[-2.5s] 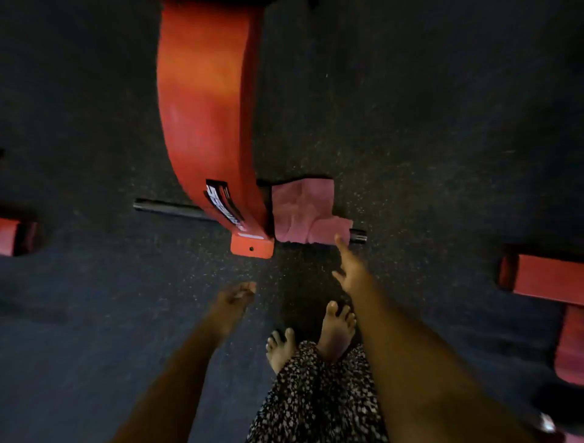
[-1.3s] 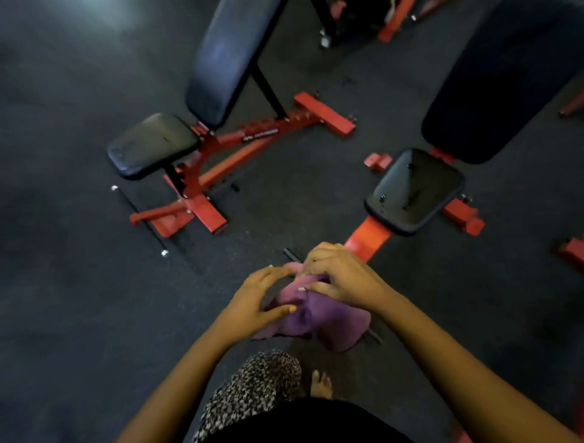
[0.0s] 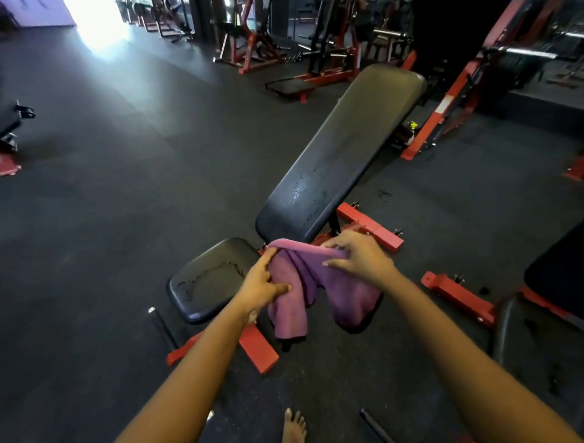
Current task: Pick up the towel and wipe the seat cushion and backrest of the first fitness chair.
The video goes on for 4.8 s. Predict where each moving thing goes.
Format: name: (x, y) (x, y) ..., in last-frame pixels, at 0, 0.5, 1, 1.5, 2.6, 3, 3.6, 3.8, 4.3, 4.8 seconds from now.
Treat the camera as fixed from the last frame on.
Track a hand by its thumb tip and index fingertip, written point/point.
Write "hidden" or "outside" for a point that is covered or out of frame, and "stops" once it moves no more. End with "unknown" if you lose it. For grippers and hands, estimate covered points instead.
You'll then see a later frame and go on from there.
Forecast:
pink towel with black trim: (319, 279) (249, 269) (128, 331) (31, 352) (229, 248) (228, 259) (232, 250) (236, 253) (267, 282) (207, 272)
left hand: (289, 288)/(276, 243) (236, 241)/(237, 243) (74, 323)/(76, 308) outside (208, 240)/(211, 242) (218, 238)/(226, 254) (213, 234)/(225, 246) (212, 233)/(225, 245) (215, 237)/(226, 247) (213, 235)/(220, 246)
right hand: (319, 266)/(316, 249) (254, 262)/(244, 250) (111, 322)/(121, 311) (15, 334)/(46, 331) (208, 240)/(227, 238) (205, 254)/(223, 243) (215, 235)/(233, 228) (219, 237)/(236, 232) (258, 262)/(276, 262) (188, 257)/(209, 252)

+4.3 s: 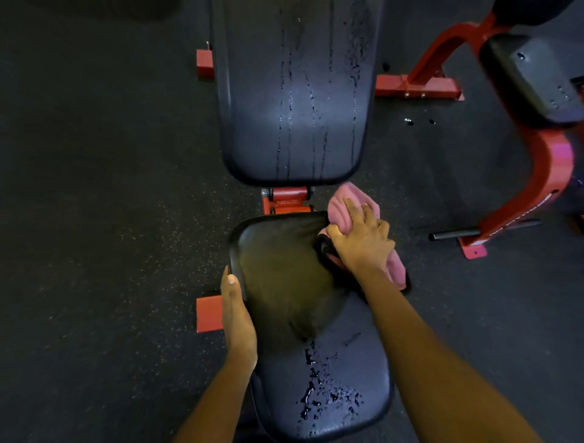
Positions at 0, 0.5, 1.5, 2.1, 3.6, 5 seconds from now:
pink towel with black trim: (360, 236) (305, 337) (395, 331) (377, 273) (193, 429) (333, 212)
left hand: (233, 275)/(234, 263) (223, 275)/(269, 276) (344, 367)/(330, 316) (345, 346)/(339, 304) (248, 321)/(267, 285) (288, 224)/(277, 217)
right hand: (332, 226)/(352, 199) (239, 366)/(256, 308) (391, 317)/(405, 279) (365, 271)/(387, 240) (166, 397)/(231, 402) (304, 210)/(310, 191)

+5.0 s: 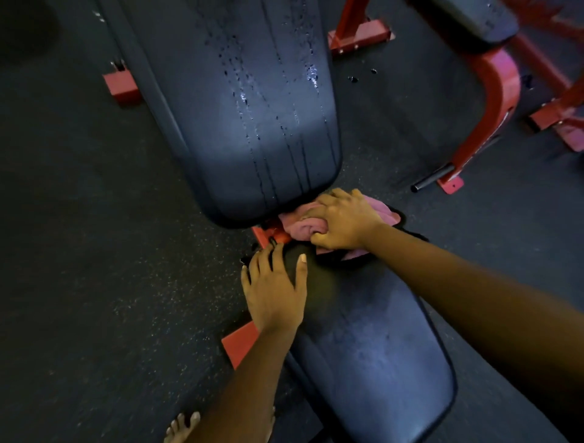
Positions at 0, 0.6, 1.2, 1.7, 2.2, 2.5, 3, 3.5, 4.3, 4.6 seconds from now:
pink towel with black trim: (336, 222) (352, 220) (429, 296) (420, 282) outside hidden hidden hidden outside outside
left hand: (301, 256)/(281, 247) (345, 286)/(331, 259) (363, 304)/(341, 263) (167, 335)/(179, 300) outside outside unknown
right hand: (309, 233)/(303, 207) (327, 219)/(319, 196) (408, 288)/(422, 252) (388, 266)/(396, 175) outside unknown

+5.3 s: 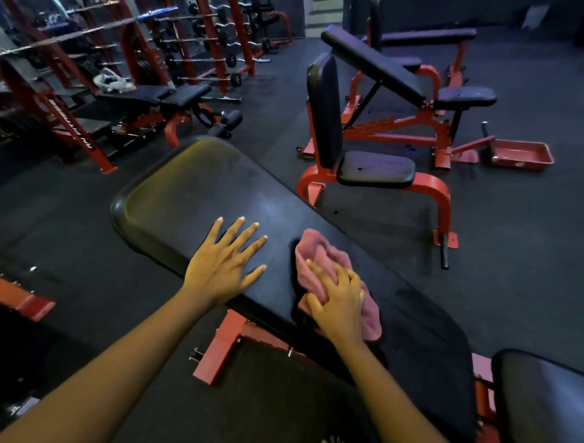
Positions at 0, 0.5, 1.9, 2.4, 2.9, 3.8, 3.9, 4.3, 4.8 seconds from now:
pink towel with black trim: (334, 285) (368, 299) (436, 319) (451, 340) (471, 368) (482, 410) (483, 423) (452, 426) (408, 429)
left hand: (260, 266)/(253, 241) (336, 293)/(327, 274) (391, 343)/(378, 324) (395, 341)/(383, 316) (442, 369)/(430, 343) (444, 372)/(440, 341) (448, 373)/(447, 342) (426, 380)/(432, 350) (344, 367)/(343, 331)
right hand: (308, 301)/(316, 264) (345, 297)/(353, 267) (427, 319)/(426, 298) (432, 340)/(439, 316) (458, 364)/(463, 343) (476, 396)/(486, 384) (477, 405)/(484, 398) unknown

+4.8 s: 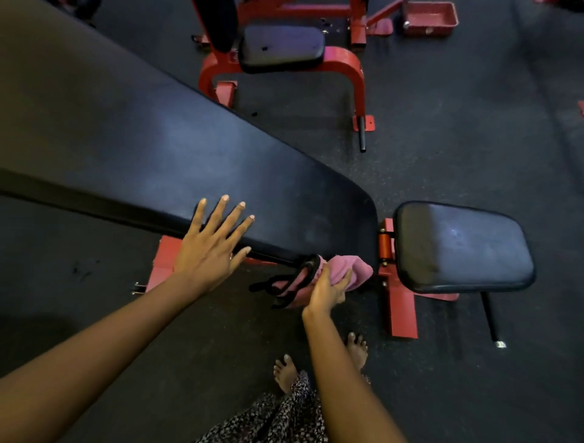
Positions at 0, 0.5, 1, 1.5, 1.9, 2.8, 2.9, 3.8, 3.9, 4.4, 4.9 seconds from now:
pink towel with black trim: (321, 280) (280, 265) (258, 219) (129, 172) outside outside outside (241, 110) (263, 127) (316, 158) (376, 209)
left hand: (249, 245)/(246, 214) (217, 255)/(218, 234) (114, 251)/(165, 225) (71, 295)/(101, 252) outside outside outside (192, 135)/(161, 107) (192, 135)/(159, 109) (314, 169)/(303, 154) (358, 206)/(358, 181)
right hand: (316, 259)/(342, 262) (271, 284)/(266, 248) (284, 248)/(229, 267) (181, 204)/(135, 219) outside outside outside (229, 101)/(222, 91) (250, 115)/(243, 105) (311, 148)/(306, 142) (372, 188)/(369, 192)

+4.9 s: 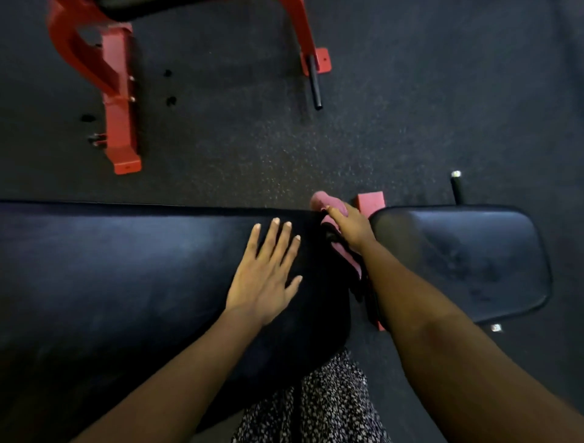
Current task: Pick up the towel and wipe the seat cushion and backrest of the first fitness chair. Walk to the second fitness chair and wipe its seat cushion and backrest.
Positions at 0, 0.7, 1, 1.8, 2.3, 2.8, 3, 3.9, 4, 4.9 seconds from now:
pink towel with black trim: (338, 233) (360, 323) (419, 430) outside outside outside outside outside outside outside
left hand: (304, 271)/(299, 227) (303, 275)/(299, 233) (304, 345)/(310, 304) outside outside outside outside outside outside outside
right hand: (327, 205)/(325, 204) (349, 300)/(362, 284) (395, 400)/(410, 354) outside outside outside outside outside outside outside

